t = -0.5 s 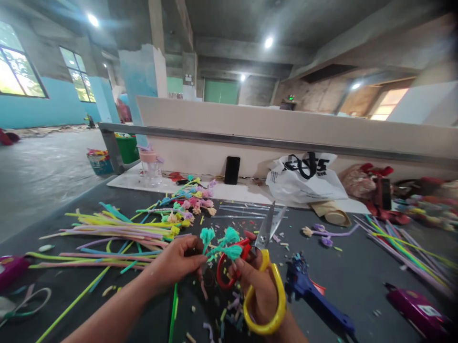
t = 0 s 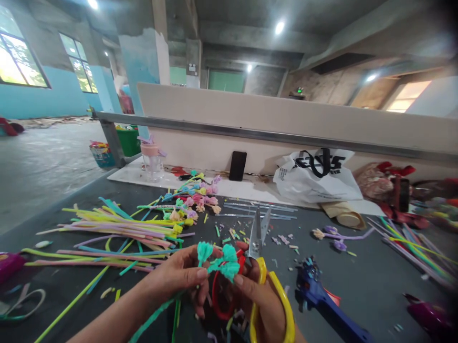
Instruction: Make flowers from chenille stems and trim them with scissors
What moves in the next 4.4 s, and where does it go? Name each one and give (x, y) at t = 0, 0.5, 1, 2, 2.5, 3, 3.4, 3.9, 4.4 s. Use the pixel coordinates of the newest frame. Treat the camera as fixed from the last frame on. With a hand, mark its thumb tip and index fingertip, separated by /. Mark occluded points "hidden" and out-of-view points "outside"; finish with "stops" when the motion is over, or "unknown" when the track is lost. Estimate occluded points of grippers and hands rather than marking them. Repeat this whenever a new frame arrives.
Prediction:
scissors with red and yellow handles: (253, 262) (251, 262) (252, 264) (254, 261) (250, 262) (248, 261) (245, 262) stops
mint green three-headed chenille flower: (218, 262) (215, 266) (208, 261) (215, 274) (212, 273) (209, 274) (208, 277) stops
left hand: (207, 270)/(219, 256) (209, 272)/(219, 252) (212, 264)/(208, 284) (186, 238)/(217, 261) (210, 268)/(226, 270) (204, 251)/(221, 273) (206, 260)/(217, 270) (208, 260)/(215, 259) (209, 261)/(215, 253)
right hand: (242, 276)/(242, 245) (240, 278)/(241, 246) (238, 282)/(240, 247) (244, 275)/(240, 252) (240, 279)/(235, 256) (237, 281)/(239, 247) (234, 281)/(236, 250) (231, 280)/(233, 252) (232, 280)/(230, 265)

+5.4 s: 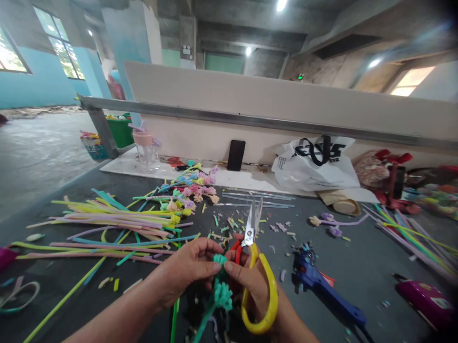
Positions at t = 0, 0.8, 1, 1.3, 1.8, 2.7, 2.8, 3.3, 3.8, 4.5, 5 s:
scissors with red and yellow handles: (248, 246) (245, 245) (245, 245) (245, 246) (245, 246) (265, 245) (269, 242) (251, 247) (261, 245) (254, 247) (254, 247)
mint green three-headed chenille flower: (220, 284) (222, 287) (223, 287) (223, 288) (222, 289) (221, 268) (210, 261) (211, 261) (219, 251) (213, 252) (210, 250)
left hand: (223, 266)/(222, 254) (220, 261)/(215, 259) (216, 264)/(217, 263) (216, 265)/(221, 267) (216, 261)/(217, 259) (219, 289)/(215, 289) (212, 282)/(210, 284) (211, 278)/(209, 284) (206, 279)/(217, 270) (222, 257)/(213, 265) (214, 253)/(214, 265)
right hand: (227, 263)/(238, 238) (229, 260)/(238, 234) (228, 260)/(238, 235) (228, 260)/(238, 235) (229, 260)/(237, 236) (246, 245)/(246, 240) (253, 242)/(254, 230) (237, 258)/(241, 235) (242, 256)/(254, 231) (234, 261)/(246, 236) (239, 252)/(246, 232)

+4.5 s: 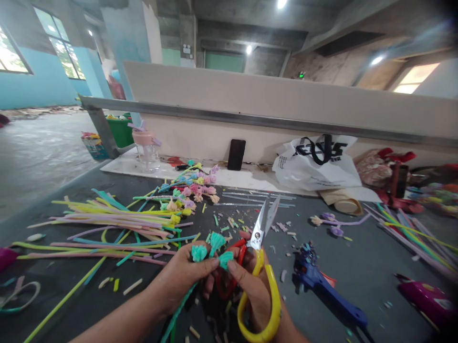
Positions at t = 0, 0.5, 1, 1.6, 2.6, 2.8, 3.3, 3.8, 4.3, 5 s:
scissors with red and yellow handles: (254, 248) (254, 247) (253, 248) (250, 248) (264, 244) (262, 247) (231, 262) stops
mint green three-headed chenille flower: (213, 252) (210, 250) (210, 250) (210, 250) (209, 240) (206, 236) (195, 220) (196, 220) (198, 221) (200, 222)
left hand: (221, 258)/(212, 265) (213, 254)/(213, 265) (212, 256)/(213, 266) (218, 261)/(215, 265) (199, 257)/(205, 220) (200, 242)/(209, 220) (200, 235)/(205, 231) (205, 241)/(207, 228) (201, 240)/(210, 231) (202, 244)/(212, 237)
right hand: (234, 262)/(246, 236) (238, 253)/(246, 233) (237, 256)/(246, 234) (233, 259)/(241, 235) (245, 248)/(257, 227) (244, 253)/(253, 230) (229, 279)/(225, 244) (228, 280)/(223, 245) (228, 278)/(224, 244) (231, 282)/(224, 248)

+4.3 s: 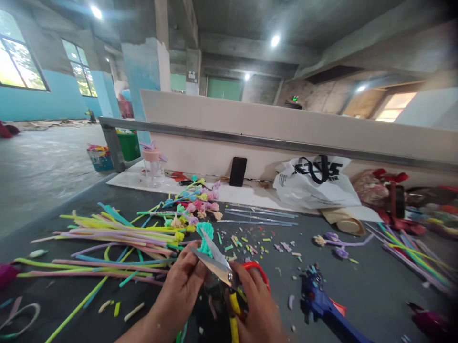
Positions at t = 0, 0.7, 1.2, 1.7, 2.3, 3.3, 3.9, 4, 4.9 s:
scissors with red and yellow handles: (232, 281) (232, 285) (232, 289) (259, 280) (298, 247) (281, 249) (281, 250) (281, 250) (277, 251)
mint green three-headed chenille flower: (205, 239) (206, 240) (205, 242) (228, 245) (256, 248) (243, 255) stops
right hand: (234, 303)/(228, 265) (236, 307)/(229, 269) (234, 308)/(228, 273) (243, 275)/(244, 258) (287, 253)/(283, 233) (270, 260)/(268, 238) (264, 263)/(269, 236) (264, 262)/(268, 237) (260, 261)/(266, 236)

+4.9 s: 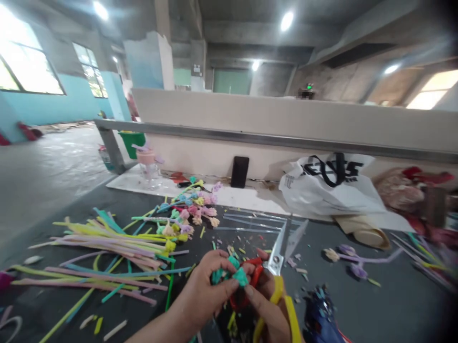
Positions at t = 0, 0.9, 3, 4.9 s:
mint green three-headed chenille flower: (230, 272) (171, 226) hidden (168, 192)
small mint green chenille flower: (192, 180) (192, 180) (194, 178) (157, 174)
left hand: (237, 283)/(236, 275) (167, 220)/(177, 219) (192, 186)/(192, 182) (159, 180)/(161, 180)
right hand: (249, 285)/(262, 251) (249, 275)/(250, 246) unknown

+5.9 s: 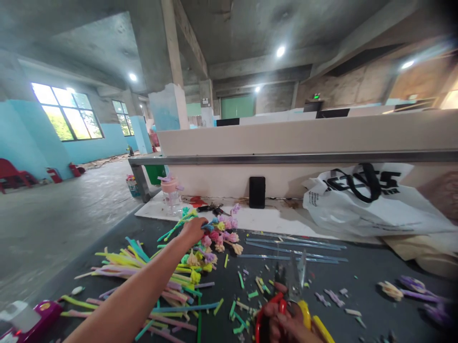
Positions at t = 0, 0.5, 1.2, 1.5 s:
scissors with red and yellow handles: (293, 301) (292, 310) (319, 318) (307, 316)
blue chenille flower: (212, 227) (222, 229) (273, 324) (264, 316)
right hand: (279, 311)/(271, 281) (278, 331)/(269, 290) (296, 337)/(301, 284) (288, 334)/(291, 285)

